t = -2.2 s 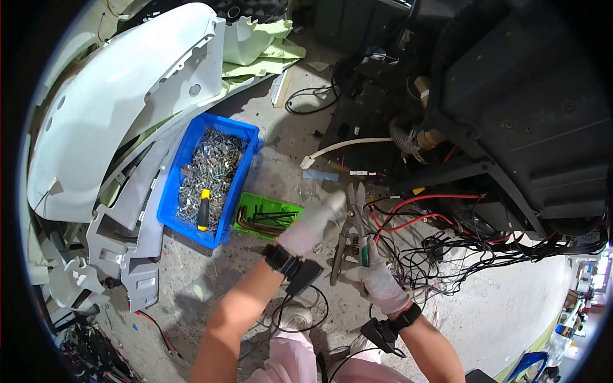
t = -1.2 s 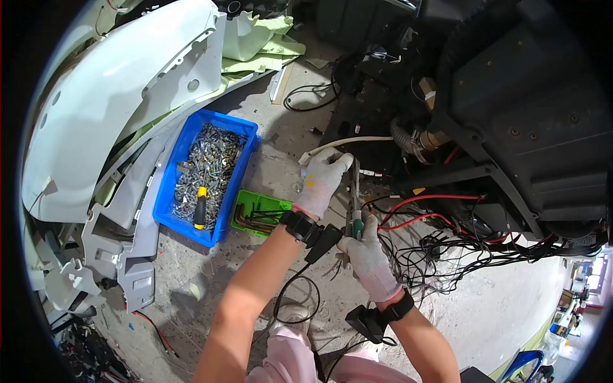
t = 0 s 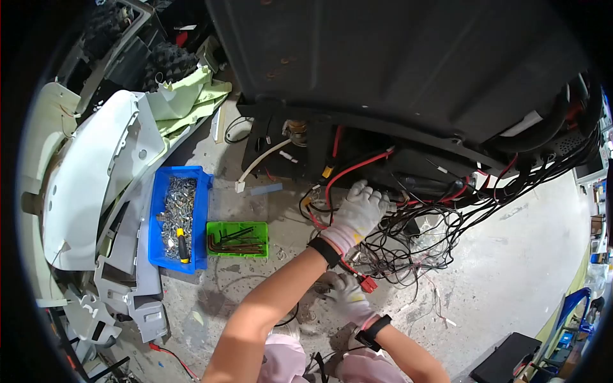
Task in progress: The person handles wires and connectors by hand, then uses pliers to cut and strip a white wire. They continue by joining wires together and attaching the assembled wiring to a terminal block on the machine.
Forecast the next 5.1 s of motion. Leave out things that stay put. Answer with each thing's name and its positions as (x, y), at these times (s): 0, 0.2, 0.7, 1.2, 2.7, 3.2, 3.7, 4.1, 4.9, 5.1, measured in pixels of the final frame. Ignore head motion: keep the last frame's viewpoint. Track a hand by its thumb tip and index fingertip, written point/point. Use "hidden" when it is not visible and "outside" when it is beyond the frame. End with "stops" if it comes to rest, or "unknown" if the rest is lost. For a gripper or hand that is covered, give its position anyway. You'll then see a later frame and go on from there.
red and black cable with yellow plug: (431, 202) (440, 211) (436, 225) (439, 234) (422, 226) stops
left hand: (376, 207)/(379, 197) (382, 240)/(389, 227) (417, 295)/(411, 277) (359, 198)/(364, 199) (343, 267)/(341, 265) (320, 155)/(309, 144) (303, 151)/(303, 138) (297, 148)/(302, 144) (304, 150)/(310, 150) (303, 148)/(310, 149)
right hand: (331, 293)/(334, 274) (392, 259)/(384, 252) (417, 276)/(413, 265) (421, 292)/(413, 295) (364, 304)/(365, 289) (346, 305)/(342, 298) (379, 269)/(385, 262) (372, 263)/(376, 255) (369, 264)/(371, 257) (368, 262)/(371, 255)

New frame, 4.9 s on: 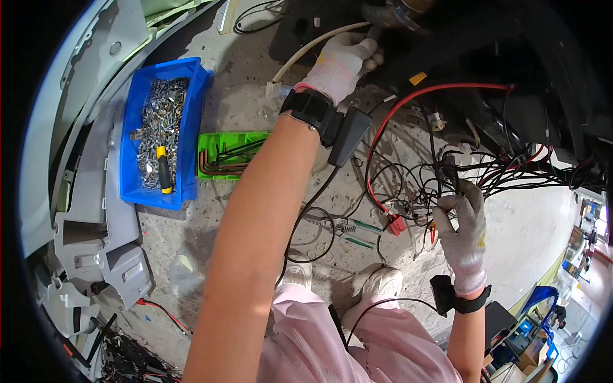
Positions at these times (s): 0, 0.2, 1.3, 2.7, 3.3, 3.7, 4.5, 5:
left hand: (372, 43)/(377, 46) (372, 40)/(379, 46) (375, 26)/(369, 28) (386, 29)/(367, 40) (373, 38)/(369, 53) (381, 42)/(365, 38) (359, 40)/(376, 39) (377, 30)/(372, 38)
right hand: (440, 211)/(447, 204) (441, 209)/(448, 201) (433, 204)/(439, 193) (421, 210)/(431, 196) (421, 152)/(430, 135) (348, 77)/(350, 71) (346, 68)/(358, 62) (355, 50)/(355, 55)

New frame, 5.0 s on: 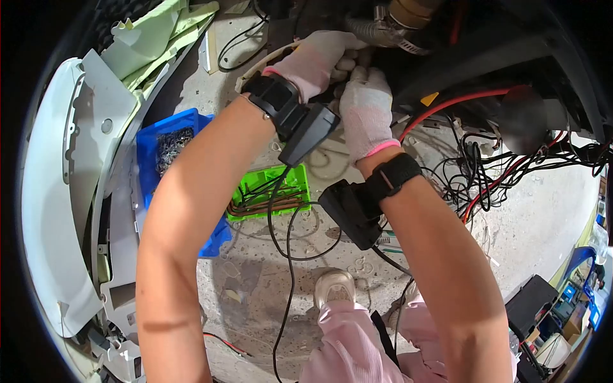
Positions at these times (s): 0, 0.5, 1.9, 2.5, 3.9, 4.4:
looped black cable bundle: (467, 177) (467, 177) (467, 177) (460, 179) (468, 212) (454, 241)
left hand: (365, 41)/(363, 51) (351, 63)/(359, 46) (358, 116)/(357, 103) (482, 201)/(472, 185) (449, 253)/(442, 253) (441, 299)/(434, 276)
right hand: (349, 67)/(351, 71) (349, 81)/(360, 70) (475, 146)/(473, 132) (459, 285)/(458, 281) (505, 247)/(504, 216) (485, 245)/(500, 240)

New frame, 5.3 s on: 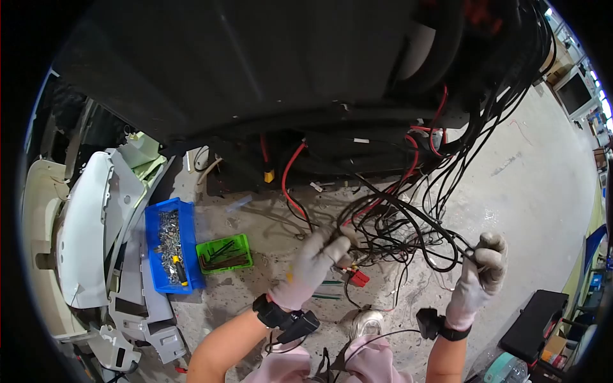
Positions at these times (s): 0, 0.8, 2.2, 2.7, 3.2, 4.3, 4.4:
looped black cable bundle: (402, 220) (242, 223) (258, 225) (321, 234) (378, 234) (362, 239) (357, 239)
long black cable: (436, 196) (382, 215) (551, 211) (553, 184) (528, 191) (460, 198) (460, 198)
thin red wire with white connector: (437, 274) (437, 274) (437, 274) hidden hidden (533, 238) (547, 234)
left hand: (344, 244)/(348, 242) (163, 283)/(167, 279) (198, 259)/(206, 254) (309, 286)/(315, 281) (425, 293)/(425, 284) (371, 308)/(371, 288) (355, 310)/(353, 291)
right hand: (463, 259)/(476, 257) (352, 258)/(357, 235) (560, 301)/(564, 287) (557, 250)/(549, 238) (523, 277)/(513, 259) (578, 272)/(572, 230) (592, 264)/(592, 221)

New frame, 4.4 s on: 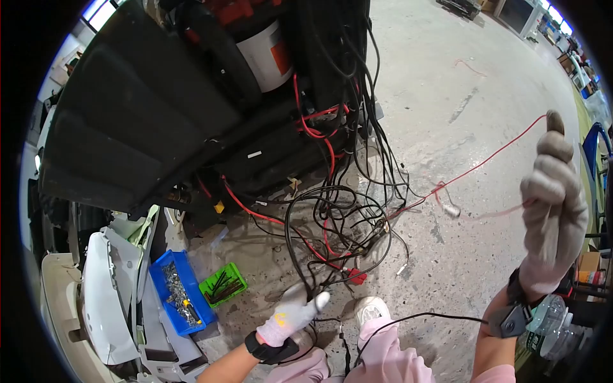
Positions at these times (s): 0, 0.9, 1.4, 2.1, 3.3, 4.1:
looped black cable bundle: (311, 235) (276, 252) (289, 246) (276, 250) (196, 259) (173, 258)
long black cable: (388, 163) (388, 163) (388, 163) (388, 163) (428, 183) (399, 163)
thin red wire with white connector: (488, 158) (308, 130) (366, 140) (383, 246) stops
left hand: (324, 300)/(320, 283) (298, 316)/(294, 294) (296, 304)/(286, 286) (279, 319)/(274, 298) (130, 300)/(134, 299) (120, 291)/(121, 290)
right hand: (567, 169)/(543, 113) (394, 224)/(332, 161) (353, 125)/(330, 79) (394, 217)/(383, 190) (494, 231)/(488, 239) (400, 235)/(395, 224)

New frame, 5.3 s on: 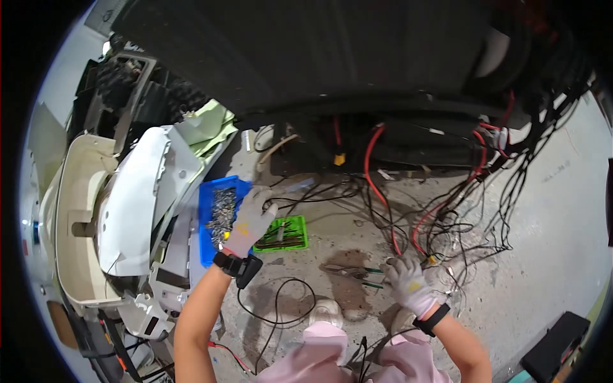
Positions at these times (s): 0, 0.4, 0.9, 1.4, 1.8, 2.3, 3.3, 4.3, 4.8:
green-handled cutting pliers: (354, 273) (358, 272) (374, 282) (476, 236) (490, 226) (496, 218) (498, 215) (506, 220) (498, 223)
left hand: (273, 209)/(271, 193) (282, 233)/(282, 226) (346, 248)/(352, 242) (462, 224)/(460, 214) (495, 219)/(493, 215) (493, 218)/(495, 216) (493, 215)/(497, 215) (481, 179)/(480, 161) (479, 179)/(479, 165)
right hand: (387, 283)/(384, 265) (376, 276)/(373, 265) (382, 308)/(383, 294) (478, 272)/(472, 261) (494, 254)/(487, 239) (502, 251)/(497, 243) (503, 246)/(495, 237) (512, 245)/(505, 239) (502, 255)/(496, 237)

